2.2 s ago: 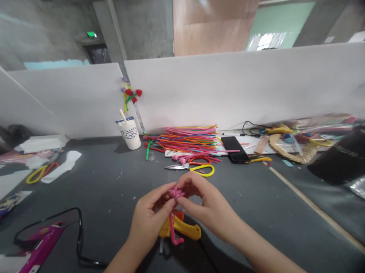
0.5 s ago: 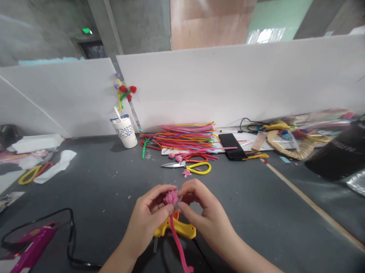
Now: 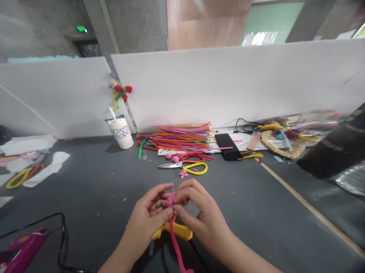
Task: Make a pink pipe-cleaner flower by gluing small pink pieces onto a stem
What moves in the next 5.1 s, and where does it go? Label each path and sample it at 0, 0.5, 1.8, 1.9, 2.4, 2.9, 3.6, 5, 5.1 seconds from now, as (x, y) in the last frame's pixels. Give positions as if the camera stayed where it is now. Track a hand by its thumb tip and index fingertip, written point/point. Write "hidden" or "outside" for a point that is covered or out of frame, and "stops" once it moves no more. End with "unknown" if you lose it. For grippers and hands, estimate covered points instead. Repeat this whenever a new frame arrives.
pink pipe-cleaner flower with stem: (171, 202) (171, 205) (174, 205) (174, 202) (174, 201) (173, 202) (174, 200) (175, 211) (175, 210)
left hand: (174, 207)/(174, 191) (180, 213)/(169, 191) (178, 212)/(168, 206) (174, 208)/(168, 209) (173, 207)/(171, 217) (178, 208)/(174, 210) (178, 206)/(176, 210) (167, 212)/(180, 211) (168, 212)/(180, 210)
right hand: (176, 204)/(173, 209) (174, 203)/(174, 205) (173, 205)/(179, 201) (174, 202)/(180, 199) (177, 202)/(179, 200) (176, 202)/(180, 201) (177, 200)/(182, 199) (181, 206)/(174, 208) (181, 207)/(173, 208)

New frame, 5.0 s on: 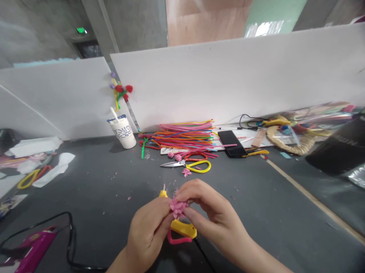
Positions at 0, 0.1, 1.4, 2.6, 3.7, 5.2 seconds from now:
pink pipe-cleaner flower with stem: (178, 210) (178, 209) (174, 219) (161, 191) (150, 184) (176, 205)
yellow hot glue gun: (177, 226) (177, 226) (177, 226) (166, 223) (193, 206) (206, 193)
left hand: (170, 211)/(183, 210) (171, 211)/(182, 210) (175, 215)/(180, 214) (165, 193)/(162, 181) (154, 187)/(149, 175) (172, 208)/(179, 200)
right hand: (184, 206)/(176, 208) (183, 206)/(175, 207) (189, 219)/(171, 208) (174, 229)/(173, 219) (180, 212)/(187, 224) (185, 200)/(189, 199)

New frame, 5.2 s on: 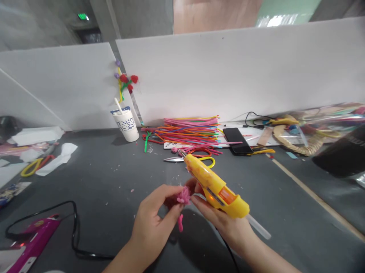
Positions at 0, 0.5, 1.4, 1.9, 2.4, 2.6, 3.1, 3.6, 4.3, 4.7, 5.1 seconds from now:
pink pipe-cleaner flower with stem: (183, 199) (183, 197) (159, 178) (160, 178) (160, 178) (159, 178) (158, 177) (148, 172) (165, 180) (170, 181) (172, 183)
yellow hot glue gun: (216, 188) (218, 190) (202, 205) (201, 204) (199, 204) (199, 204) (198, 204) (173, 206) (174, 223) stops
left hand: (178, 202)/(187, 194) (181, 200)/(172, 190) (164, 181)/(162, 170) (166, 182)/(164, 169) (166, 182)/(164, 169) (166, 182)/(164, 169) (164, 181)/(163, 169) (155, 176)/(152, 163) (168, 182)/(167, 172) (173, 188)/(170, 170) (176, 190)/(173, 173)
right hand: (193, 194)/(197, 194) (192, 196)/(196, 193) (189, 205)/(205, 221) (191, 205)/(202, 223) (189, 207)/(205, 224) (190, 207)/(206, 222) (189, 206)/(206, 221) (185, 216)/(185, 211) (199, 165)/(200, 160) (193, 161)/(194, 157) (188, 173)/(182, 174)

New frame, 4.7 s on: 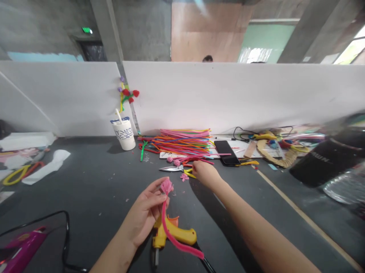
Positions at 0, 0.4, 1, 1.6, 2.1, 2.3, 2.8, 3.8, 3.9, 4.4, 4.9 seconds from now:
pink pipe-cleaner flower with stem: (167, 190) (169, 191) (172, 195) (172, 195) (165, 195) (165, 202) (166, 207) (169, 200) (168, 201) (172, 220) (170, 199)
small pink petal piece: hidden (184, 184) (174, 189) hidden hidden hidden hidden hidden hidden hidden hidden
left hand: (170, 196)/(167, 179) (172, 198)/(170, 181) (177, 200)/(174, 184) (177, 200)/(173, 185) (169, 199)/(164, 186) (166, 207)/(161, 193) (167, 214)/(162, 197) (170, 203)/(170, 190) (166, 208)/(168, 192) (164, 225)/(161, 209) (174, 200)/(164, 194)
right hand: (187, 171)/(188, 167) (184, 181)/(178, 183) (178, 193)/(174, 195) (180, 192)/(178, 198) (180, 197)/(180, 201) (178, 203)/(178, 211) (178, 212)/(176, 221) (176, 206)/(178, 218) (176, 208)/(176, 217) (182, 207)/(170, 212) (177, 199)/(171, 199)

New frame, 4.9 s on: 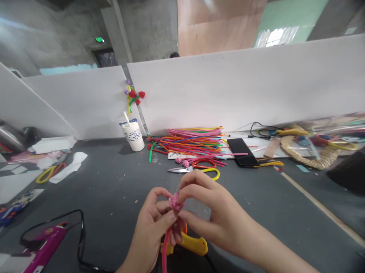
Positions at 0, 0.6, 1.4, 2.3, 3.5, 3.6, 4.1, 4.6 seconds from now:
pink pipe-cleaner flower with stem: (176, 206) (178, 199) (177, 198) (174, 201) (175, 199) (176, 199) (177, 196) (190, 200)
left hand: (180, 207)/(170, 199) (179, 203)/(177, 207) (174, 199)/(180, 205) (175, 199)/(173, 190) (180, 205)/(180, 191) (182, 208)/(182, 192) (182, 206)/(175, 185) (166, 191)/(164, 194)
right hand: (183, 207)/(176, 207) (185, 197)/(185, 205) (183, 197)/(182, 205) (183, 202)/(180, 204) (183, 197)/(179, 202) (184, 194)/(180, 200) (183, 192)/(181, 188) (189, 195)/(187, 191)

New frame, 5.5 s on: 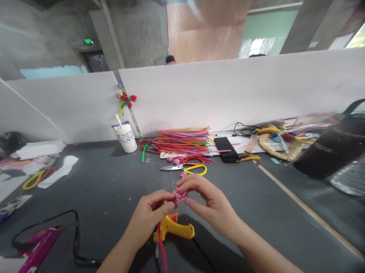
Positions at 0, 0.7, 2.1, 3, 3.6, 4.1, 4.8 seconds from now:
pink pipe-cleaner flower with stem: (179, 197) (168, 204) (159, 186) (153, 183) stops
yellow hot glue gun: (169, 227) (169, 227) (165, 224) (191, 196) (188, 196) (187, 196) (185, 200)
left hand: (174, 201)/(177, 199) (169, 205)/(173, 208) (163, 189)/(163, 178) (158, 185)/(159, 178) stops
right hand: (184, 198)/(178, 195) (175, 208)/(172, 208) (177, 231)/(170, 226) (183, 209)/(179, 200) (180, 206)/(182, 215) (178, 204)/(186, 217) (178, 205)/(188, 218)

